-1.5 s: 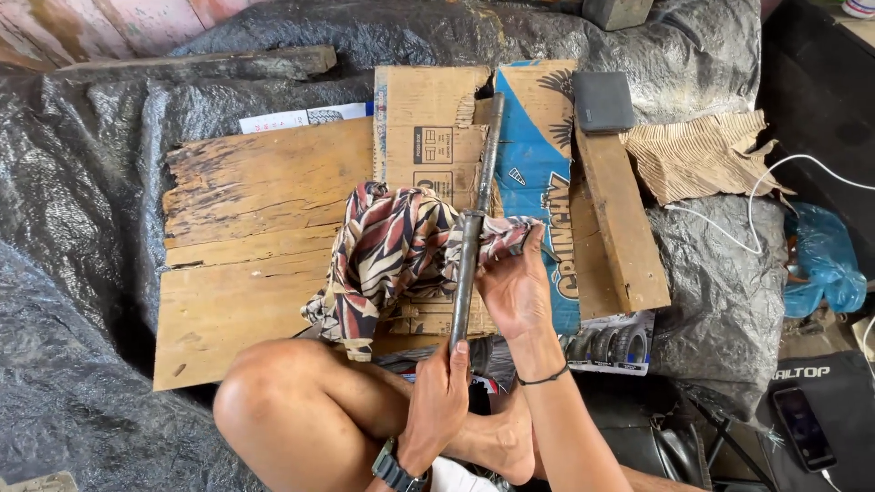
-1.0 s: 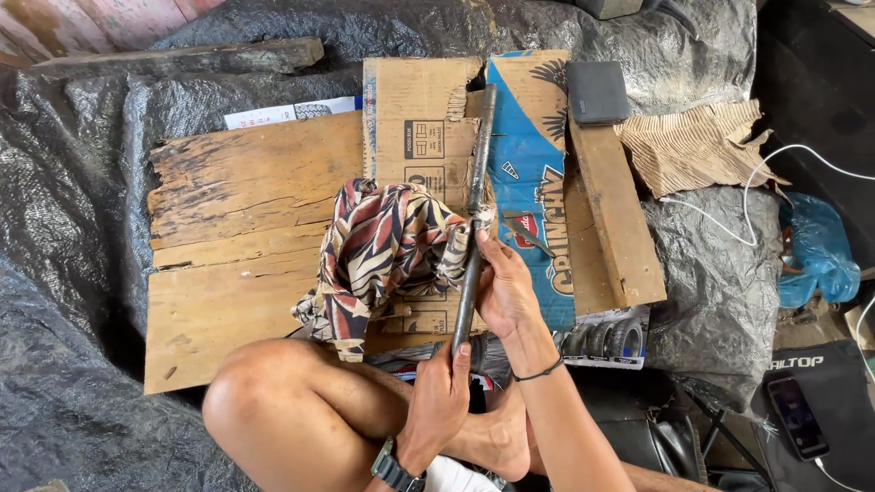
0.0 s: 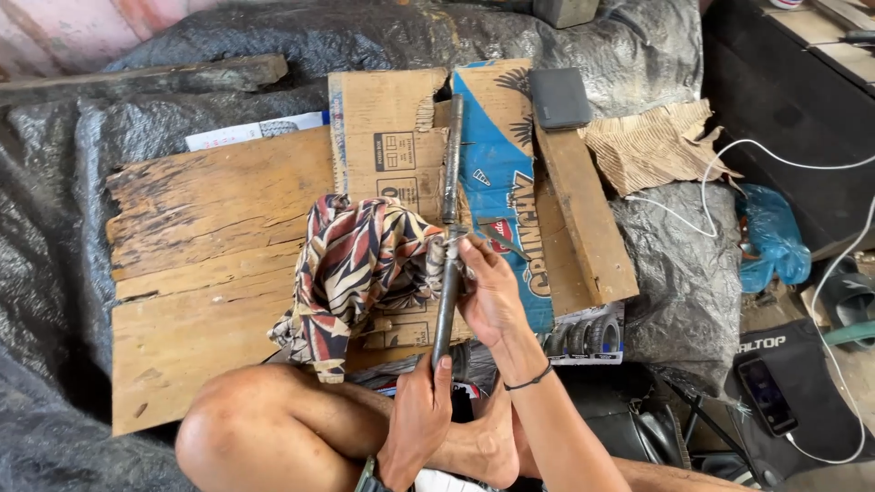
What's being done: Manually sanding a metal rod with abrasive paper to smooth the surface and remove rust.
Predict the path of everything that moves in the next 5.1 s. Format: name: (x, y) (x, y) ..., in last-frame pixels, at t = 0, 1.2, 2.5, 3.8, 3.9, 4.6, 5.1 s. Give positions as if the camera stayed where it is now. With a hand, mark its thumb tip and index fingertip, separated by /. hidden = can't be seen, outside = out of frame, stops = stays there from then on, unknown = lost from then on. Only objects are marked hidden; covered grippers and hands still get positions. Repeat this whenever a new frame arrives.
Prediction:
metal rod with flared end: (446, 312) (442, 312) (463, 320) (448, 332) (451, 332) (457, 315) (459, 300)
left hand: (448, 359)/(449, 372) (441, 359)/(451, 389) (460, 365)/(463, 393) (426, 362)/(438, 399) (432, 364)/(447, 399) (451, 366)/(453, 396) (413, 382)/(381, 386)
right hand: (465, 243)/(461, 236) (486, 277)/(469, 255) (501, 280)/(511, 276) (467, 248)/(455, 258) (459, 250)/(444, 258) (436, 292)/(428, 314) (426, 310)/(423, 332)

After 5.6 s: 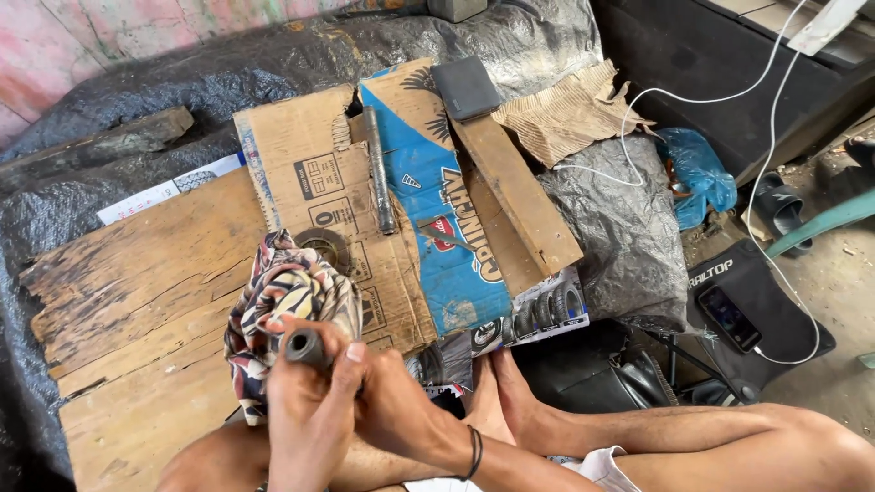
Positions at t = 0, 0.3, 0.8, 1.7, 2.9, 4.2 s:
metal rod with flared end: (321, 369) (305, 385) (318, 427) (315, 444) (421, 333) (391, 347)
leaf-patterned cloth: (291, 307) (287, 312) (311, 366) (327, 375) (321, 383) (306, 379)
left hand: (357, 352)/(341, 354) (322, 348)/(309, 377) (280, 361)/(266, 399) (251, 392)/(244, 422) (379, 459)/(353, 449) unknown
right hand: (347, 394)/(362, 405) (326, 419)/(344, 419) (380, 476)/(390, 460) outside/(382, 487) (394, 331)/(387, 334) (361, 349)/(360, 355)

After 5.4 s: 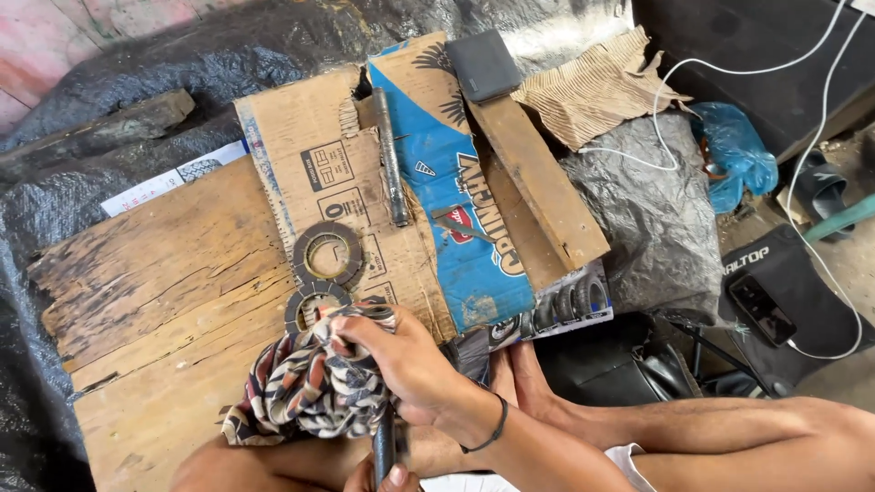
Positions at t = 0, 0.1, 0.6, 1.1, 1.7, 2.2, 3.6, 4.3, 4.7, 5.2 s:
metal rod with flared end: (384, 417) (371, 412) (225, 400) (279, 382) (317, 370) outside hidden hidden hidden (457, 331)
leaf-patterned cloth: (312, 383) (304, 381) (246, 396) (227, 211) (195, 223) stops
small folded dark sandpaper strip: (462, 228) (462, 228) (462, 228) (462, 228) (462, 228) (462, 228) (462, 228) (462, 228) (415, 235) (500, 217)
rolled brown sandpaper sheet: hidden hidden hidden (209, 322) (209, 322) (209, 322) (181, 381) (139, 391) stops
right hand: (341, 322)/(337, 332) (318, 313)/(314, 321) (204, 278)/(201, 307) (209, 96)/(194, 75) (429, 212)/(420, 195) (432, 263)/(414, 236) (171, 361)/(148, 361) (404, 206)/(399, 193) (409, 232)/(407, 219) (482, 198)/(469, 187)

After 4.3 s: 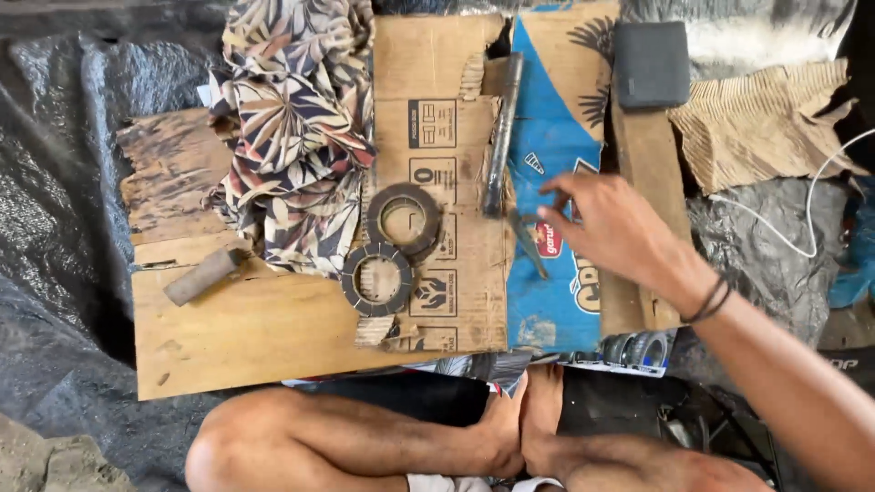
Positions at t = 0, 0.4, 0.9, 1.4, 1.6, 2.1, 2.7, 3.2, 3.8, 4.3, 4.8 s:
metal rod with flared end: hidden hidden (531, 351) (519, 350) (506, 339) (524, 331) (536, 332) stops
small folded dark sandpaper strip: (526, 242) (533, 228) (649, 237) (676, 240) (679, 239) (702, 234) (655, 284) (619, 284) (588, 278) (554, 291) (540, 343)
right hand: (546, 215)/(543, 194) (533, 240)/(535, 223) (647, 245)/(634, 222) (706, 234)/(680, 224) (685, 239)/(662, 213) (705, 238)/(687, 214) (638, 291)/(655, 263) (599, 299)/(606, 270) (577, 290)/(568, 266) (562, 300)/(542, 283) (553, 360)/(532, 335)

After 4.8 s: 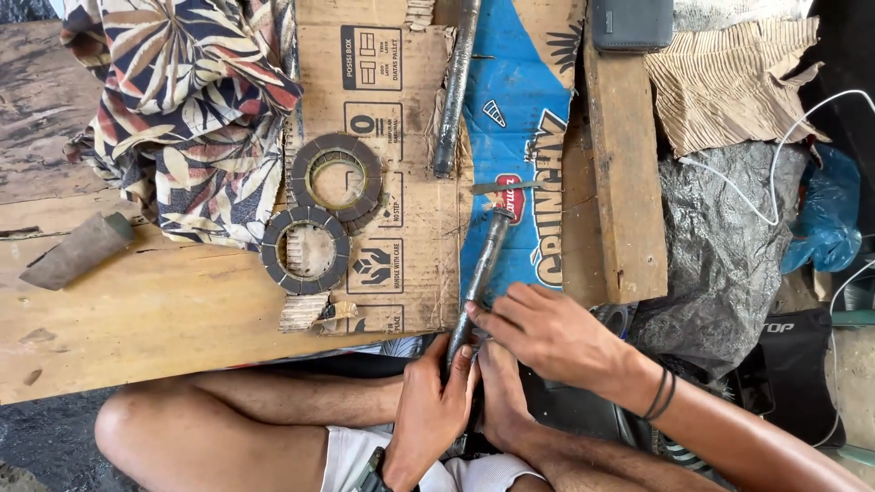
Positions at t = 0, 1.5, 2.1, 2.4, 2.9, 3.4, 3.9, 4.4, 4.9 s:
small folded dark sandpaper strip: (481, 317) (498, 286) (492, 294) (509, 253) (502, 278) (525, 243) (536, 252) (537, 277) (539, 250)
left hand: (468, 354)/(470, 358) (477, 357)/(462, 356) (479, 352)/(457, 352) (479, 357)/(461, 356) (480, 356)/(477, 368) (482, 359)/(474, 365) (459, 348)/(467, 377) (460, 339)/(473, 369) (465, 345)/(478, 370)
right hand: (496, 333)/(474, 306) (520, 298)/(492, 273) (515, 315)/(479, 281) (530, 273)/(498, 243) (525, 287)/(495, 265) (545, 267)/(516, 237) (544, 274)/(520, 236) (541, 291)/(520, 263) (543, 278)/(524, 242)

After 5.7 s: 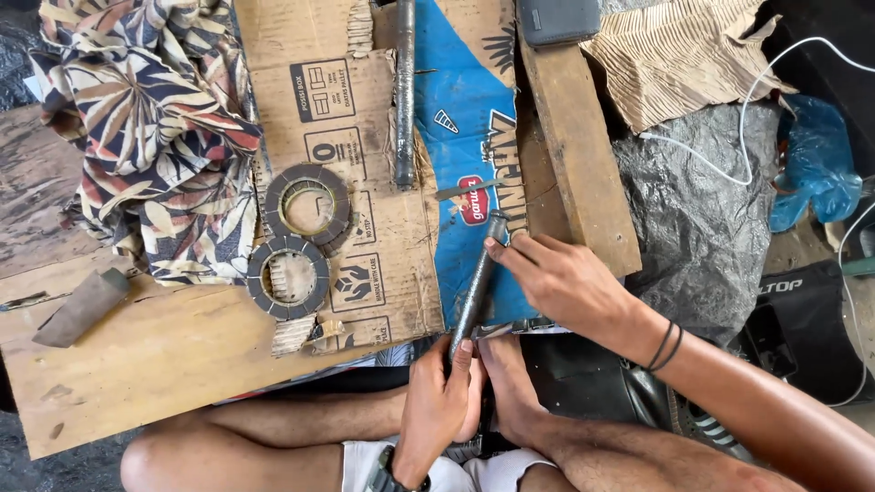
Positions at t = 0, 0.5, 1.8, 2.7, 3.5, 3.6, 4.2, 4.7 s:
small folded dark sandpaper strip: (500, 243) (472, 308) (487, 275) (485, 280) (494, 275) (480, 313) (487, 294) (482, 297)
right hand: (520, 267)/(493, 240) (495, 330)/(461, 300) (512, 293)/(479, 257) (507, 289)/(475, 269) (513, 287)/(486, 264) (497, 326)/(473, 305) (509, 297)/(477, 280) (509, 301)/(473, 284)

